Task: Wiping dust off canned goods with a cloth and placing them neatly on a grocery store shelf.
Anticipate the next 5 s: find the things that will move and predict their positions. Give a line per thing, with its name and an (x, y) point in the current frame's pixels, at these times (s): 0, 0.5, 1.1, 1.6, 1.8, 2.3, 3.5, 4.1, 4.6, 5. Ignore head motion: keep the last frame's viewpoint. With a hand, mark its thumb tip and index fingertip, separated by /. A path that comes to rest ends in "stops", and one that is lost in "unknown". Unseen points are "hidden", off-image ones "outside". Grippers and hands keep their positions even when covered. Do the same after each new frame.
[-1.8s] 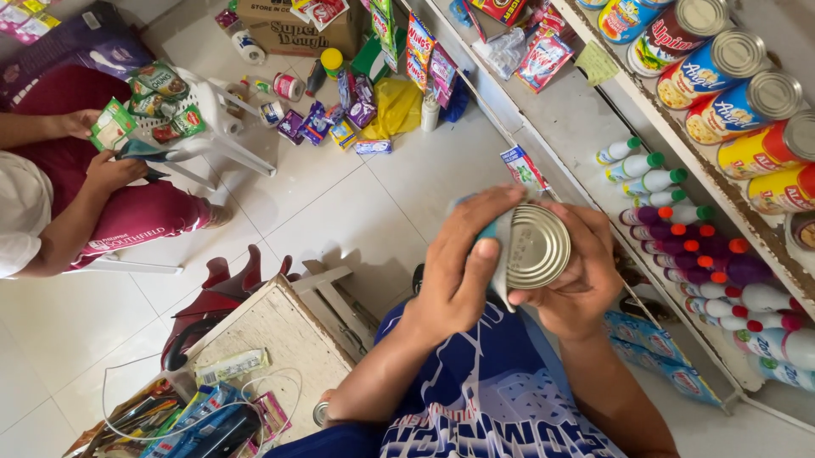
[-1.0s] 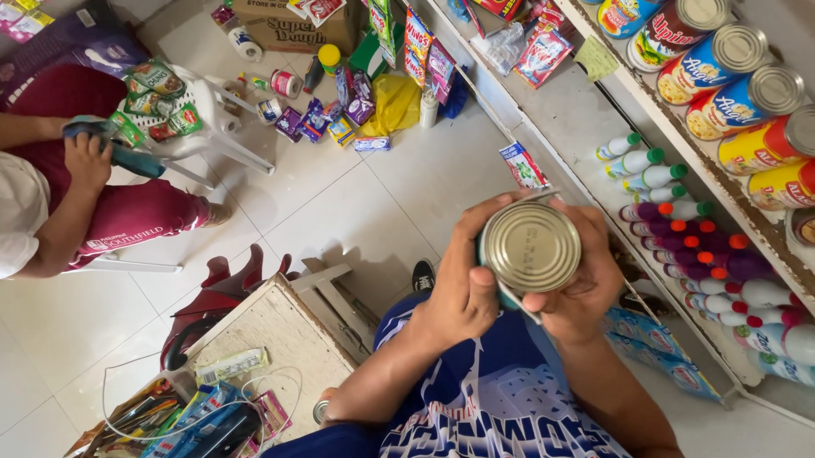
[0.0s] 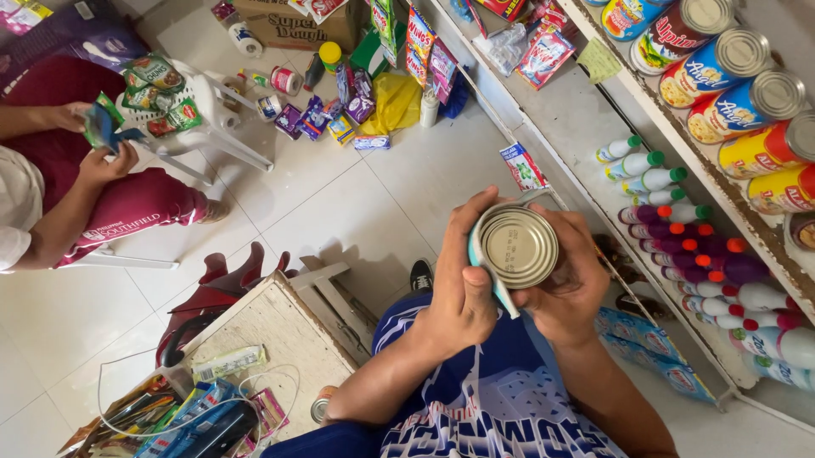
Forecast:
left hand: (468, 278)/(490, 187) (465, 294)/(496, 202) (473, 289)/(502, 201) (496, 292)/(501, 196) (501, 295)/(498, 195) (494, 287)/(498, 190) (500, 279)/(504, 192) (502, 276)/(507, 193) (498, 277)/(497, 196) (482, 315)/(485, 196)
right hand: (504, 303)/(534, 213) (502, 311)/(536, 217) (506, 307)/(529, 217) (507, 305)/(534, 216) (507, 304)/(536, 214) (513, 301)/(538, 211) (511, 301)/(541, 211) (512, 300)/(541, 210) (511, 299)/(540, 208) (521, 312)/(547, 202)

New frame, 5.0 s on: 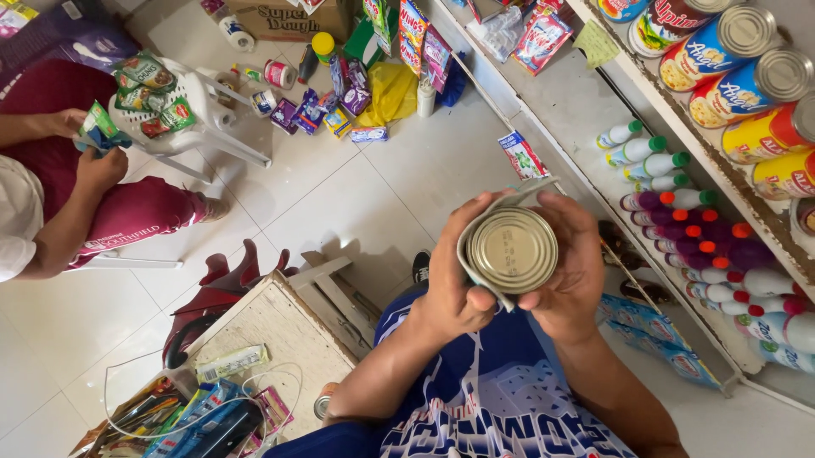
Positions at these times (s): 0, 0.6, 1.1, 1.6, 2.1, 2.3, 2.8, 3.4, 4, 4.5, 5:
orange Holiday beef loaf can: (512, 252) (493, 233) (492, 249) (489, 251) (489, 259) (489, 263) (500, 264) (492, 249) (488, 274) (481, 256) (486, 254)
blue and grey cloth: (470, 251) (459, 238) (453, 249) (449, 250) (451, 251) (457, 251) (474, 245) (455, 245) (473, 244) (445, 241) (442, 250)
left hand: (476, 312)/(478, 191) (485, 295)/(465, 186) (482, 318)/(463, 203) (472, 313)/(462, 203) (471, 324)/(467, 213) (471, 327)/(471, 220) (480, 325)/(489, 222) (465, 299)/(475, 206) (454, 328)/(478, 227) (431, 298)/(468, 210) (427, 282)/(473, 201)
right hand: (516, 308)/(541, 196) (513, 259)/(503, 196) (512, 276)/(509, 209) (514, 271)/(503, 214) (519, 265)/(495, 222) (517, 261)/(491, 226) (529, 245)/(497, 218) (507, 258)/(498, 218) (504, 270)/(491, 239) (492, 290)/(488, 216) (468, 309)/(486, 216)

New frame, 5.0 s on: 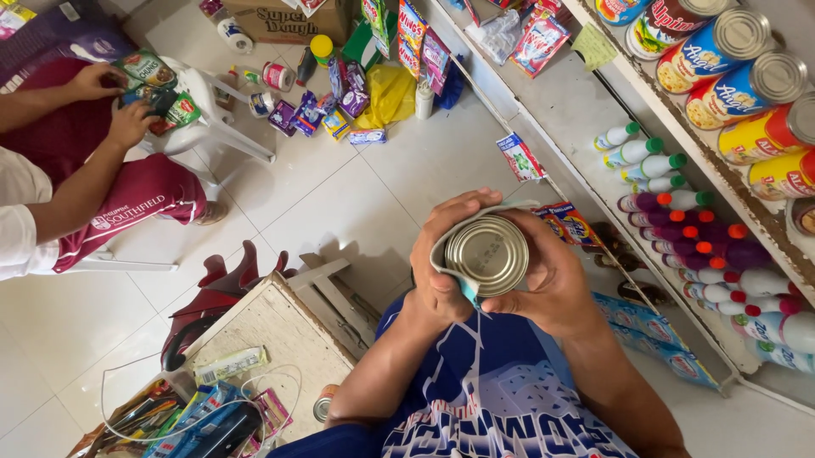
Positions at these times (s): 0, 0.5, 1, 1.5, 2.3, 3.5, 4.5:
orange Holiday beef loaf can: (490, 256) (504, 247) (499, 266) (506, 268) (554, 213) (575, 222) (564, 219)
blue and grey cloth: (447, 252) (460, 247) (455, 257) (455, 259) (470, 241) (488, 259) (487, 255)
left hand: (432, 284)/(477, 203) (452, 280)/(489, 193) (439, 291)/(496, 209) (428, 277)/(498, 215) (441, 215)/(498, 176) (460, 227)/(500, 221) (474, 247)/(518, 183)
right hand: (471, 311)/(489, 218) (493, 302)/(506, 217) (489, 329)/(500, 234) (486, 321)/(502, 235) (506, 243)/(583, 179) (535, 248)/(616, 181) (506, 247)/(563, 190)

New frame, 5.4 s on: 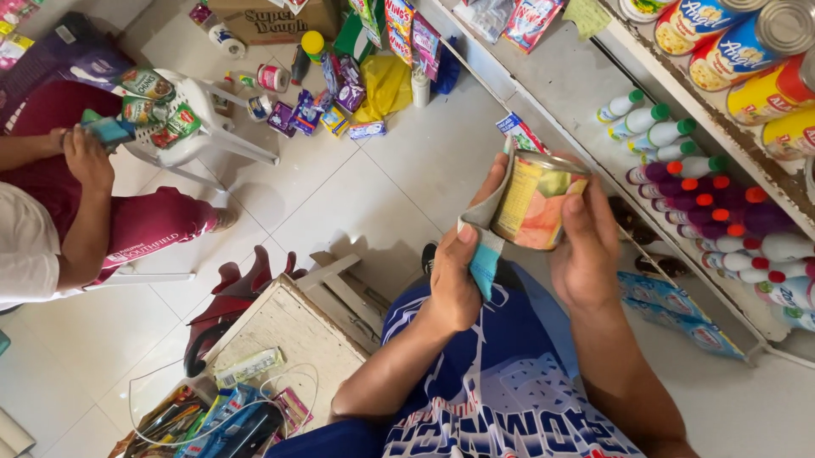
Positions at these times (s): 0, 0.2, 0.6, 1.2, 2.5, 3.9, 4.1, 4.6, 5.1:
orange Holiday beef loaf can: (537, 201) (529, 203) (538, 209) (535, 199) (549, 204) (638, 191) (654, 221) (741, 225) outside
blue and grey cloth: (485, 235) (482, 232) (490, 232) (488, 222) (510, 216) (604, 202) (632, 209) (712, 221) (693, 213)
left hand: (471, 228)/(501, 166) (467, 220)/(493, 159) (472, 224)/(500, 158) (473, 222)/(493, 151) (495, 213)/(518, 146) (594, 194)/(646, 135) (634, 197)/(666, 137) (718, 213)/(764, 154) (683, 203)/(727, 172)
right hand: (571, 199)/(561, 157) (556, 205)/(542, 174) (534, 220)/(548, 174) (573, 193)/(542, 167) (558, 205)/(548, 171) (603, 217)/(655, 165) (620, 246)/(676, 193) (693, 248)/(763, 191) outside

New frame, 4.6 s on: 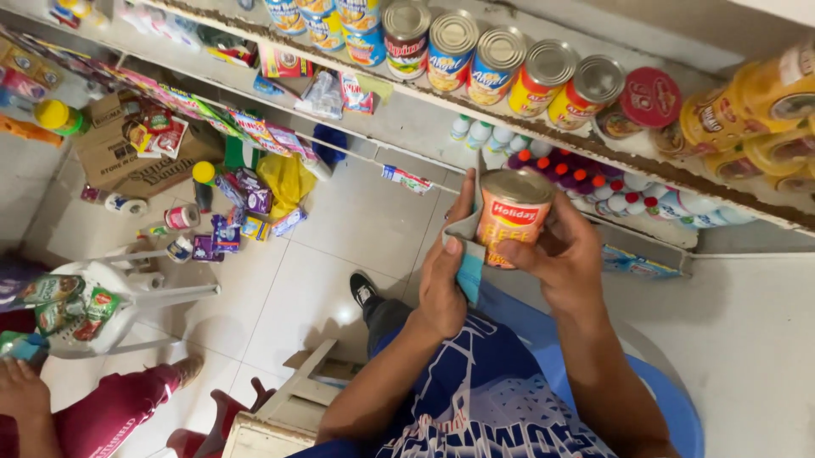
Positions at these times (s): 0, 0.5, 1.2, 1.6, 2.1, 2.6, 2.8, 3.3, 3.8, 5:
orange Holiday beef loaf can: (513, 219) (671, 28) outside outside outside outside outside outside outside outside
left hand: (462, 237)/(475, 178) (444, 236)/(477, 189) (448, 234)/(474, 198) (426, 231)/(456, 196) (437, 231)/(460, 197) (438, 234)/(461, 203) stops
right hand: (489, 254)/(518, 185) (612, 100)/outside (619, 52)/outside (620, 28)/outside (609, 29)/outside (637, 9)/outside (634, 6)/outside (638, 4)/outside outside outside

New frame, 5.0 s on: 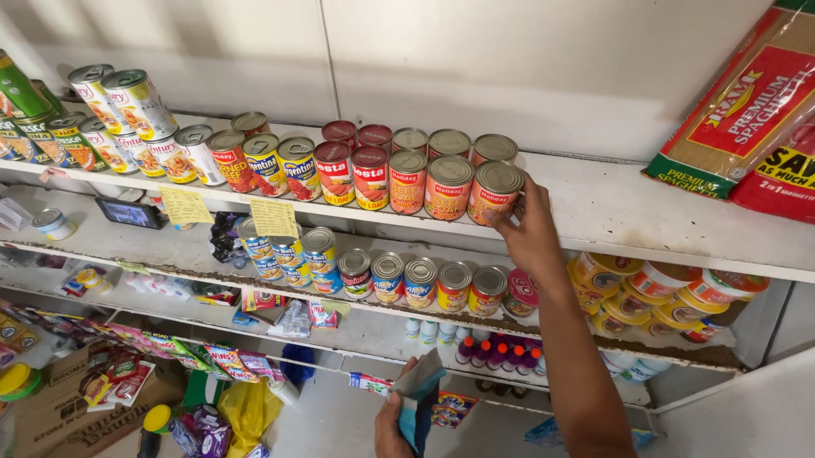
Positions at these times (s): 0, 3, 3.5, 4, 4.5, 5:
orange Holiday beef loaf can: (494, 193) (491, 173) (490, 174) (511, 190) (511, 190) hidden
blue and grey cloth: (419, 398) hidden hidden (406, 401) (364, 414) outside
right hand: (489, 216)/(510, 173) (464, 194)/(506, 154) (463, 198)/(506, 156) (450, 288)/(489, 236) (364, 397)/(365, 338) (270, 451)/(255, 406)

